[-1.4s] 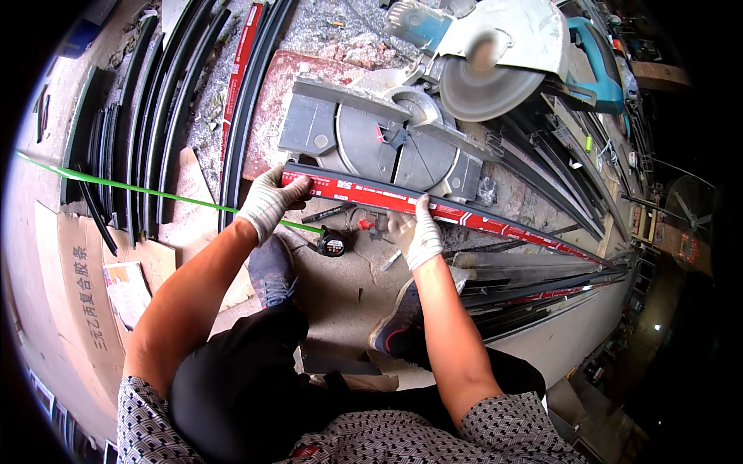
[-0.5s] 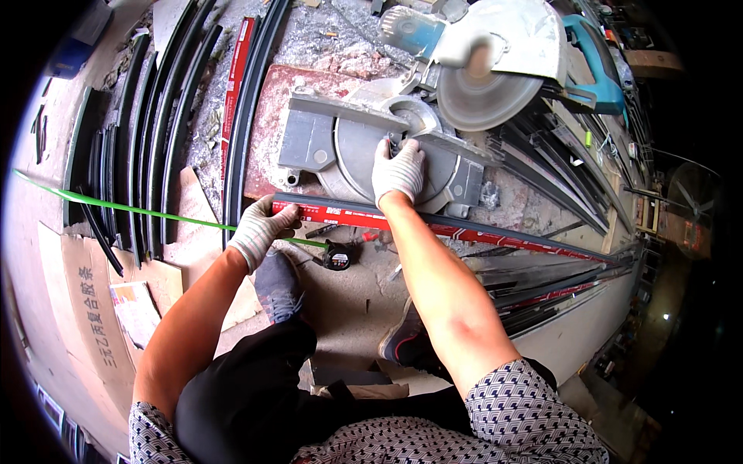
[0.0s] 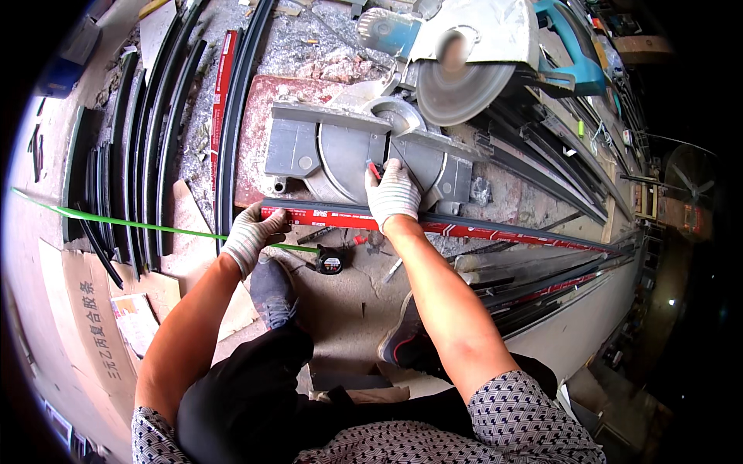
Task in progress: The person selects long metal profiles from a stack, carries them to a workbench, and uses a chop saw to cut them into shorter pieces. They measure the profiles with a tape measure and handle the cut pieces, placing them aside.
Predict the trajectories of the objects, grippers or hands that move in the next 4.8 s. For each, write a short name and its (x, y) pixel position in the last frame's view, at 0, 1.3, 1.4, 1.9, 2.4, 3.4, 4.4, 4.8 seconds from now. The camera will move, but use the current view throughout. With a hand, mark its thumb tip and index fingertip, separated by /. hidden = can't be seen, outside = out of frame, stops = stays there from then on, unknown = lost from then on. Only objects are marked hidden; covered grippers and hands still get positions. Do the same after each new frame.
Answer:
long metal profile with red film: (432, 225) (415, 230) (420, 232) (398, 235) stops
left hand: (282, 210)/(284, 210) (282, 213)/(284, 213) (286, 213)/(288, 214) (291, 239)/(295, 220) (264, 236)/(288, 231) (257, 233)/(297, 235) (262, 228)/(293, 215) (259, 227)/(296, 222)
right hand: (369, 171)/(390, 169) (463, 223)/(483, 197) (436, 256)/(454, 213) (454, 250)/(462, 220) (464, 251)/(473, 221) (470, 245)/(474, 220) (465, 251)/(474, 224) (464, 250)/(475, 225)

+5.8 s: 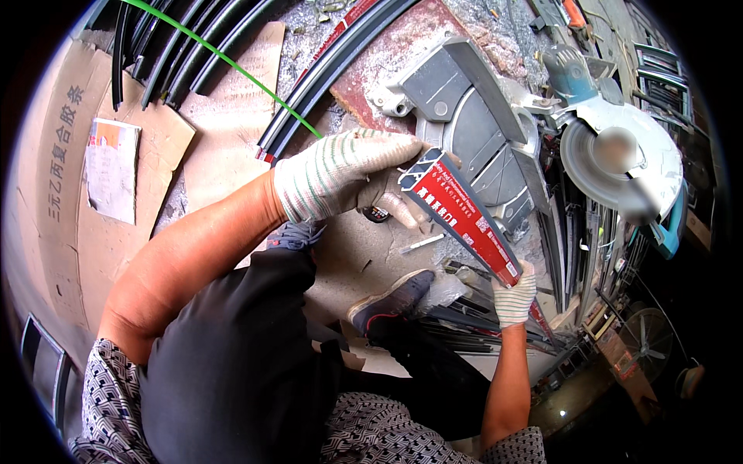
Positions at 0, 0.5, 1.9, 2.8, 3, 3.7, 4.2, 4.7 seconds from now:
long metal profile with red film: (482, 235) (481, 233) (408, 138) (476, 194) (478, 199) (485, 218) (485, 228) (465, 190)
left hand: (424, 138)/(449, 164) (423, 163)/(443, 164) (379, 85)/(376, 97) outside (318, 38)/(336, 39) (199, 6)/outside (288, 40)/(300, 23) (304, 35)/(314, 29)
right hand: (493, 275)/(514, 260) (491, 276)/(514, 258) (428, 185)/(452, 162) (465, 228)/(490, 212) (462, 178)/(461, 178) (476, 221)/(492, 211) (450, 173)/(451, 170) (480, 229)/(488, 216)

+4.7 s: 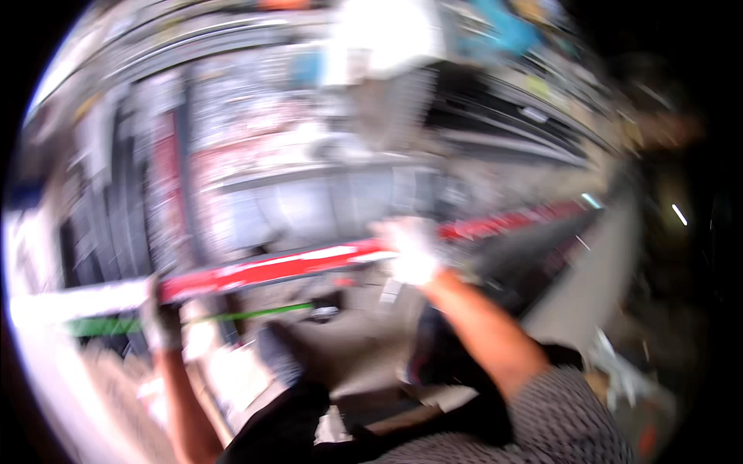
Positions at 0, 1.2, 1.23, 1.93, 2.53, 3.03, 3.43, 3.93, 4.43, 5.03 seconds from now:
long metal profile with red film: (319, 260) (396, 238) (391, 237) (303, 230) (269, 237) (162, 266) (162, 266) (162, 266) (176, 259) (179, 254)
black tape measure with green tape: (324, 309) (324, 309) (324, 309) (324, 309) (324, 309) (309, 310) (324, 324) (350, 315) (342, 331) (347, 326)
left hand: (160, 284)/(163, 269) (119, 295)/(105, 279) (115, 296)/(104, 281) (120, 262)/(127, 263) (123, 270)/(135, 269) (141, 328)/(148, 329) (131, 327)/(143, 321) (122, 332)/(127, 331) (164, 252)/(180, 253) (161, 244)/(170, 246)
right hand: (389, 247)/(382, 233) (454, 233)/(454, 212) (452, 230)/(452, 209) (442, 216)/(438, 194) (400, 263)/(399, 239) (315, 324)/(305, 290) (331, 336)/(314, 303) (352, 332)/(342, 298) (342, 346)/(334, 316) (347, 341)/(340, 312)

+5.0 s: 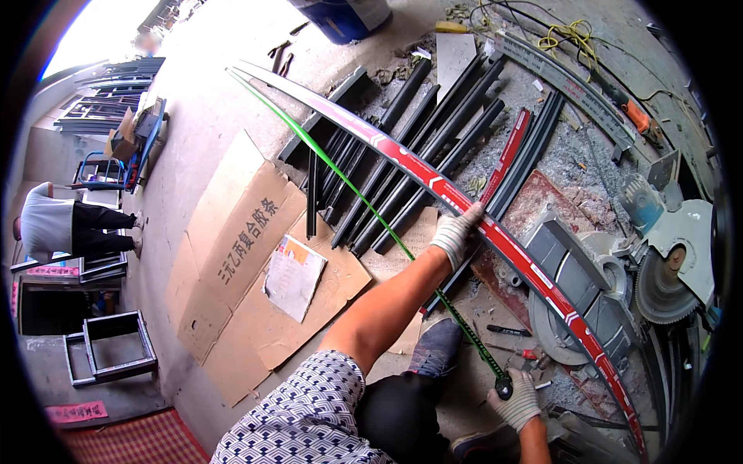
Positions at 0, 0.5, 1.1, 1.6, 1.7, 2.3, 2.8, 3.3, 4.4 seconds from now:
long metal profile with red film: (488, 226) (471, 216) (489, 235) (513, 252) (511, 248) (478, 215) stops
black tape measure with green tape: (504, 386) (501, 388) (506, 384) (510, 383) (510, 383) (516, 381) (537, 392) (563, 403) (577, 403)
left hand: (480, 203)/(478, 210) (405, 149)/(404, 156) (450, 190)/(452, 198) (454, 190)/(455, 194) (446, 180)/(447, 184) (391, 173)/(384, 173) (353, 184)/(367, 188) (361, 179)/(369, 176) (389, 180)/(399, 179)
right hand: (491, 394)/(509, 374) (488, 397)/(507, 375) (495, 392)/(513, 371) (496, 391)/(515, 367) (497, 391)/(515, 367) (501, 389)/(519, 367) (527, 402)/(543, 374) (554, 408)/(569, 383) (571, 406)/(580, 389)

